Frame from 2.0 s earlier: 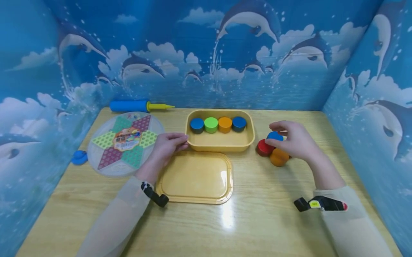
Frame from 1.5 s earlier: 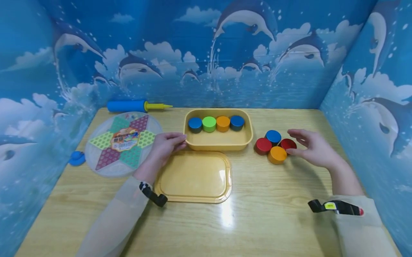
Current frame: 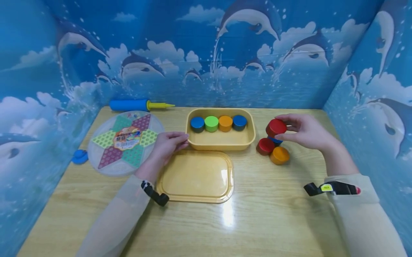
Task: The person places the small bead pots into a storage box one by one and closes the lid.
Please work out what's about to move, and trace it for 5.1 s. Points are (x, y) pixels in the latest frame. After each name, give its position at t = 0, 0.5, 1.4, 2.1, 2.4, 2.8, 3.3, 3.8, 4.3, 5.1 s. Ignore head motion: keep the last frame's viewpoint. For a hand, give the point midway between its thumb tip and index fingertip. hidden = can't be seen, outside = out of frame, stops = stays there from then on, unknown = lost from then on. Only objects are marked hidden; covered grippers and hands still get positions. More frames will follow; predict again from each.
red-lidded bead pot: (276, 128) (245, 126) (211, 135) (201, 138) (197, 137) stops
right hand: (275, 128) (243, 126) (208, 135) (198, 137) (195, 137) (195, 136) (207, 131) (235, 130) (268, 134) (279, 153)

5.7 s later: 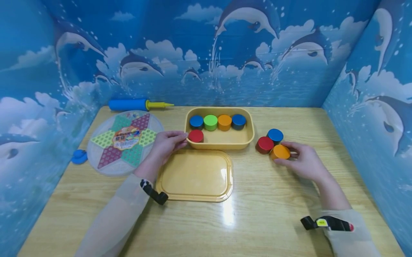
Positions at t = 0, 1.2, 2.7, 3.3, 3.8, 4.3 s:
orange-lidded bead pot: (280, 153) (256, 132) (214, 134) (211, 136) stops
right hand: (277, 151) (252, 131) (210, 133) (209, 134) (220, 130) (244, 124)

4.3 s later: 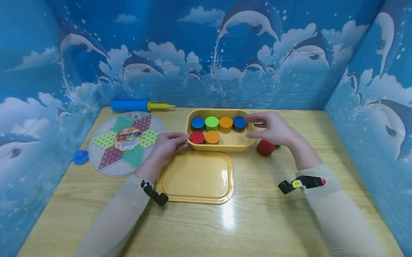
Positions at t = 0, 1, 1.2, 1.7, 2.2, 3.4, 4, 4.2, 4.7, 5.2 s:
blue-lidded bead pot: (275, 138) (277, 139) (277, 139) (277, 137) (267, 127) (228, 136) stops
right hand: (245, 126) (277, 137) (276, 139) (275, 136) (265, 125) (225, 137) (226, 136) (229, 134) (249, 130) (266, 136)

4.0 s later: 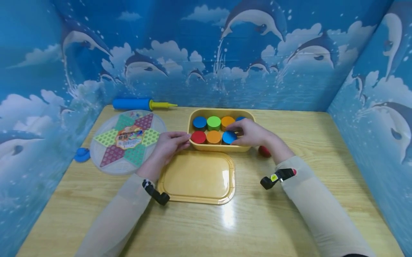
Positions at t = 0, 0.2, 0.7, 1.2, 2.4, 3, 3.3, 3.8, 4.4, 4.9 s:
red-lidded bead pot: (265, 151) (265, 151) (265, 151) (265, 151) (269, 148) (273, 139) (271, 131) (254, 126) (245, 131) (244, 136)
right hand: (228, 136) (232, 134) (251, 130) (268, 137) (267, 147) (271, 138) (269, 129) (253, 126) (242, 131) (241, 136)

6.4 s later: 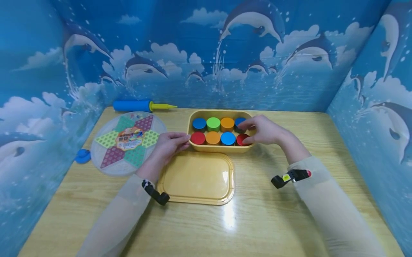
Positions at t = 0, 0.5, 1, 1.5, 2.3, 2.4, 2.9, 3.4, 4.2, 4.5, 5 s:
yellow storage box lid: (196, 178) (196, 178) (196, 178) (196, 178) (196, 178) (197, 178) (199, 179) (205, 177) (214, 160) (218, 151) (220, 139)
left hand: (187, 135) (186, 135) (175, 143) (162, 159) (159, 167) (160, 167) (165, 169) (167, 164) (177, 147) (180, 139) (182, 127)
right hand: (240, 135) (245, 130) (254, 140) (248, 163) (237, 173) (236, 173) (235, 173) (241, 173) (255, 155) (258, 143) (257, 132)

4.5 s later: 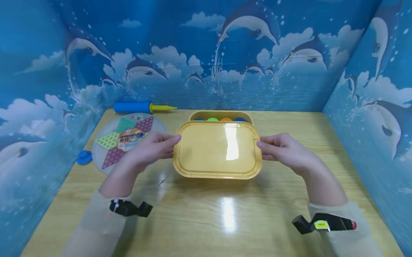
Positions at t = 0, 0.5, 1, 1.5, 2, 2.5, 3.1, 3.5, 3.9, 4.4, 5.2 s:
yellow storage box lid: (218, 150) (220, 138) (220, 132) (224, 115) (224, 110) (225, 108) (227, 113) (224, 121) (223, 120) (224, 115) (220, 127)
left hand: (181, 139) (183, 127) (185, 121) (183, 105) (179, 105) (182, 111) (192, 114) (194, 123) (192, 124) (194, 118) (194, 130)
right hand: (256, 142) (255, 131) (254, 123) (263, 103) (266, 102) (267, 97) (262, 111) (253, 126) (252, 126) (251, 121) (245, 135)

